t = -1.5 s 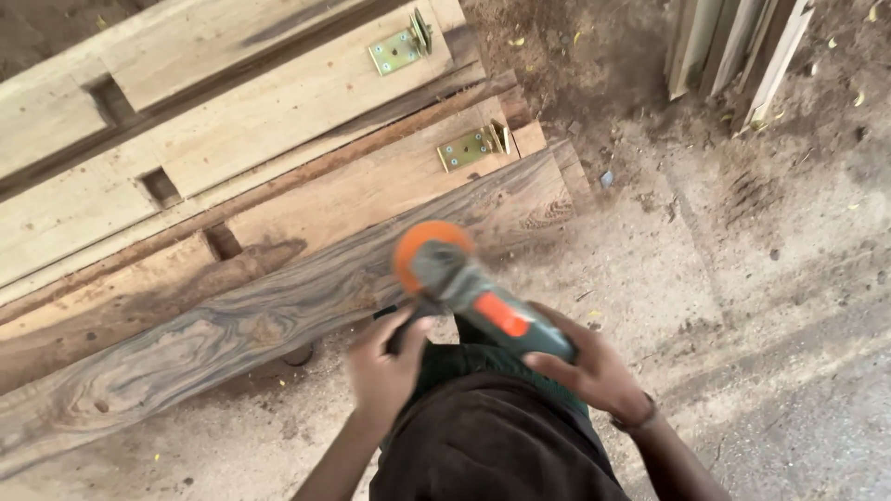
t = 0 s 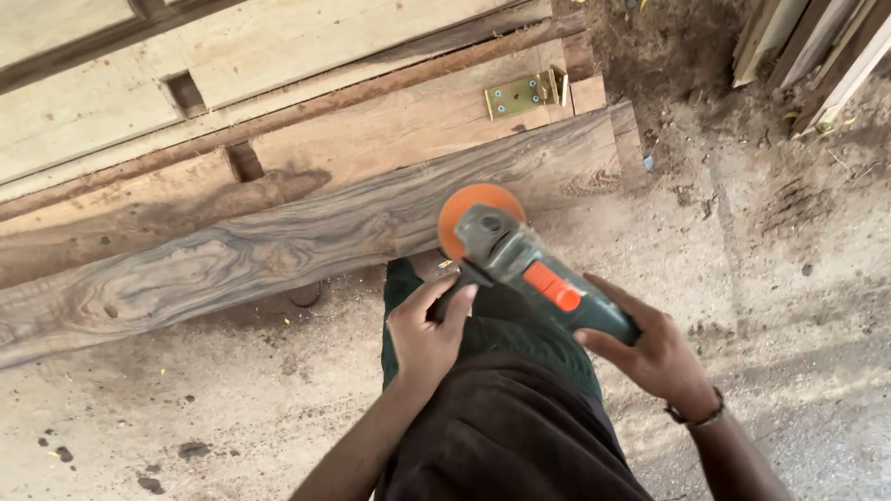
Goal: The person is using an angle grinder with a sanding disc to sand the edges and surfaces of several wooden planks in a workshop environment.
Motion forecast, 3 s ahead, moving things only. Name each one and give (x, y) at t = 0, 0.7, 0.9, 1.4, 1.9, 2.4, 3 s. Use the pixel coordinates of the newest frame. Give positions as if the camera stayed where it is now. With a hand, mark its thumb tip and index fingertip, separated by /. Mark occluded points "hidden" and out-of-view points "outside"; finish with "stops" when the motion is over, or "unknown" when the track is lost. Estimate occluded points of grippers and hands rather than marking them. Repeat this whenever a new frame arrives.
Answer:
green angle grinder with orange sanding disc: (526, 269) (625, 252) (646, 264) (574, 278) (656, 264) (589, 260) (667, 264)
left hand: (469, 288)/(454, 273) (562, 260)/(554, 248) (582, 267)/(568, 251) (517, 290)/(503, 274) (599, 269)/(587, 254) (544, 267)/(536, 251) (622, 260)/(605, 241)
right hand: (581, 337)/(590, 277) (664, 329)/(675, 281) (671, 339)/(685, 298) (620, 359)/(630, 299) (691, 348)/(708, 301) (625, 343)/(643, 294) (685, 343)/(697, 303)

